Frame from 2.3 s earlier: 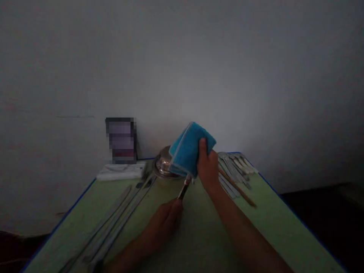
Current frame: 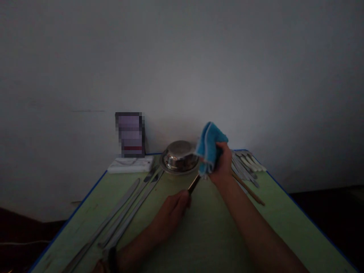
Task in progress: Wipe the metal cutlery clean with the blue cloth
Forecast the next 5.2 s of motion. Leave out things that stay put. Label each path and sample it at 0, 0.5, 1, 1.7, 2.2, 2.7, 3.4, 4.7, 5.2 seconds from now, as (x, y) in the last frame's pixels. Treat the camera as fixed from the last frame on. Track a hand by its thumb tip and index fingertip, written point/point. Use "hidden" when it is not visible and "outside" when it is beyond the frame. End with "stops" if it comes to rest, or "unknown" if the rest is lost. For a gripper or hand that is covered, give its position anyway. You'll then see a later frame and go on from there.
blue cloth: (210, 146) (235, 150) (189, 163) (190, 159) (203, 178) (207, 176) (206, 175) (213, 170) (201, 182)
metal table knife: (198, 177) (205, 172) (196, 164) (197, 171) (204, 184) (199, 189) (202, 195) (205, 194) (198, 192)
left hand: (188, 190)/(189, 208) (188, 191)/(185, 208) (187, 187)/(183, 205) (188, 188)/(185, 208) (195, 201)/(194, 189) (192, 198)/(193, 192) (201, 221)/(194, 226) (199, 225)/(187, 238) (197, 215)/(183, 230)
right hand: (216, 139)/(211, 144) (240, 132)/(232, 149) (199, 147)/(191, 153) (204, 148)/(196, 161) (213, 168)/(214, 184) (208, 173)/(208, 166) (214, 167)/(209, 166) (225, 164)/(215, 163) (204, 175)/(201, 173)

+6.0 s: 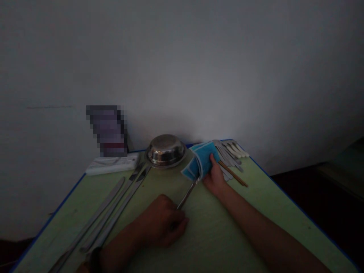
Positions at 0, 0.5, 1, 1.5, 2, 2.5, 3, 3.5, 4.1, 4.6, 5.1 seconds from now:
blue cloth: (201, 160) (186, 175) (202, 160) (203, 161) (187, 170) (191, 166) (204, 160) (191, 167) (203, 160) (192, 170) (189, 178)
metal table knife: (192, 187) (183, 186) (191, 186) (193, 182) (189, 174) (189, 178) (195, 188) (191, 179) (194, 186) (191, 173) (190, 174)
left hand: (184, 222)/(174, 233) (183, 211)/(173, 225) (184, 222)/(173, 234) (182, 200)/(179, 194) (181, 190)/(174, 207) (184, 196)/(174, 211) (186, 218)/(178, 223) (185, 201)/(179, 212) (178, 217)/(168, 221) (181, 193)/(176, 205) (184, 194)/(180, 205)
right hand: (208, 155)/(201, 154) (189, 168)/(186, 166) (208, 154)/(203, 154) (208, 154)/(204, 155) (189, 166)/(190, 163) (195, 161)/(193, 158) (206, 154)/(203, 155) (190, 166)/(191, 159) (212, 154)/(201, 153) (195, 160)/(192, 159) (190, 166)/(188, 164)

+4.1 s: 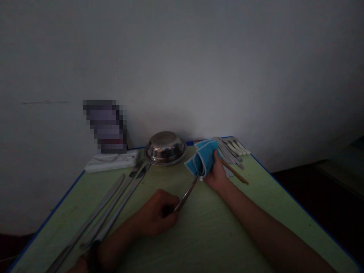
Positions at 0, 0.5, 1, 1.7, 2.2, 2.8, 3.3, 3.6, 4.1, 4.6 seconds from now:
blue cloth: (203, 157) (192, 167) (189, 175) (192, 173) (208, 168) (207, 175) (207, 174) (207, 170) (205, 168) (204, 168)
metal table knife: (195, 183) (191, 170) (190, 171) (190, 177) (192, 186) (194, 189) (194, 191) (195, 188) (192, 184) (192, 189)
left hand: (178, 214)/(167, 219) (181, 191)/(176, 202) (184, 191)/(180, 202) (185, 202)/(172, 214) (184, 204)/(190, 193) (188, 209)/(182, 210) (178, 226)/(175, 231) (179, 221)/(180, 222) (183, 197)/(187, 189) (186, 206)/(180, 214)
right hand: (213, 151)/(202, 150) (195, 156)/(192, 156) (190, 163)/(188, 161) (199, 154)/(193, 159) (209, 148)/(208, 162) (202, 153)/(204, 162) (203, 155)/(204, 163) (207, 149)/(207, 159) (207, 149)/(206, 161) (204, 152)/(206, 161)

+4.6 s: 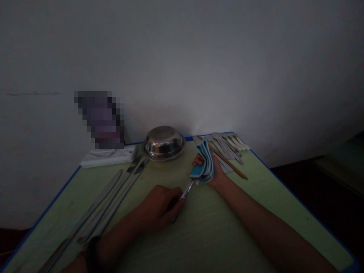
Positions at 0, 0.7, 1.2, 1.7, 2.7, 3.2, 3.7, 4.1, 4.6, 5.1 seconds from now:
blue cloth: (203, 163) (206, 163) (200, 164) (192, 159) (191, 160) (191, 160) (192, 160) (194, 161) (195, 161) (187, 138)
metal table knife: (191, 184) (192, 185) (191, 185) (187, 181) (188, 183) (189, 183) (189, 183) (189, 183) (189, 183) (181, 159)
left hand: (185, 201)/(178, 209) (186, 203)/(179, 209) (186, 204)/(178, 211) (184, 192)/(180, 204) (185, 197)/(179, 206) (185, 199)/(180, 206) (185, 198)/(180, 206) (186, 198)/(181, 205) (185, 195)/(180, 204) (176, 169)/(174, 187)
right hand: (203, 147)/(205, 156) (206, 146)/(208, 157) (203, 146)/(200, 154) (198, 148)/(194, 148) (198, 147)/(193, 148) (198, 148)/(192, 148) (201, 147)/(193, 147) (199, 149)/(193, 148) (200, 149)/(194, 148) (201, 124)/(191, 123)

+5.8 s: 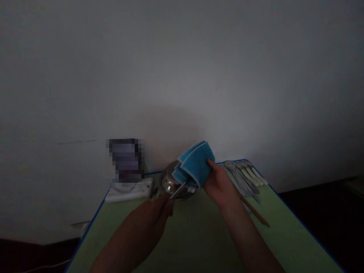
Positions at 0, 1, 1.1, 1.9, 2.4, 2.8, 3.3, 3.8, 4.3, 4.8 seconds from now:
blue cloth: (195, 165) (220, 179) (218, 182) (224, 186) (213, 184) (194, 173) (203, 166) (196, 166) (201, 172) (227, 172)
metal table knife: (184, 184) (190, 189) (188, 193) (192, 196) (191, 201) (189, 187) (189, 188) (184, 187) (189, 195) (205, 192)
left hand: (170, 203)/(171, 213) (171, 207)/(168, 221) (169, 209)/(168, 223) (175, 211)/(171, 226) (190, 212)/(191, 205) (178, 204)/(181, 198) (173, 205)/(174, 199) (172, 200)/(173, 200) (180, 214)/(177, 211) (175, 222)/(173, 219)
right hand: (206, 161)/(201, 155) (228, 158)/(224, 170) (224, 161)/(220, 171) (234, 163)/(228, 173) (219, 161)/(219, 172) (210, 161)/(198, 155) (214, 162)/(209, 154) (206, 167)/(201, 158) (210, 166)/(204, 160) (237, 159)/(232, 161)

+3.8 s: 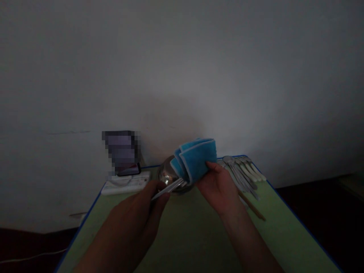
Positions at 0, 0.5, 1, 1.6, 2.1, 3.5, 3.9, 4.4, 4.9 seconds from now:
blue cloth: (195, 160) (200, 166) (226, 167) (220, 161) (218, 163) (221, 163) (224, 162) (231, 163) (220, 176)
metal table knife: (181, 181) (186, 190) (203, 187) (199, 181) (201, 184) (202, 190) (202, 185) (200, 184) (195, 192)
left hand: (168, 194)/(169, 194) (176, 209)/(173, 206) (171, 217)/(169, 214) (167, 206)/(167, 216) (165, 211)/(166, 226) (178, 226)/(169, 228) (173, 216)/(172, 216) (162, 215)/(165, 213) (175, 217)/(168, 222)
right hand: (205, 162)/(200, 152) (209, 160)/(203, 154) (237, 154)/(232, 156) (229, 152)/(222, 150) (227, 151)/(221, 149) (232, 152)/(224, 149) (236, 153)/(226, 146) (242, 152)/(237, 152) (233, 156)/(228, 167)

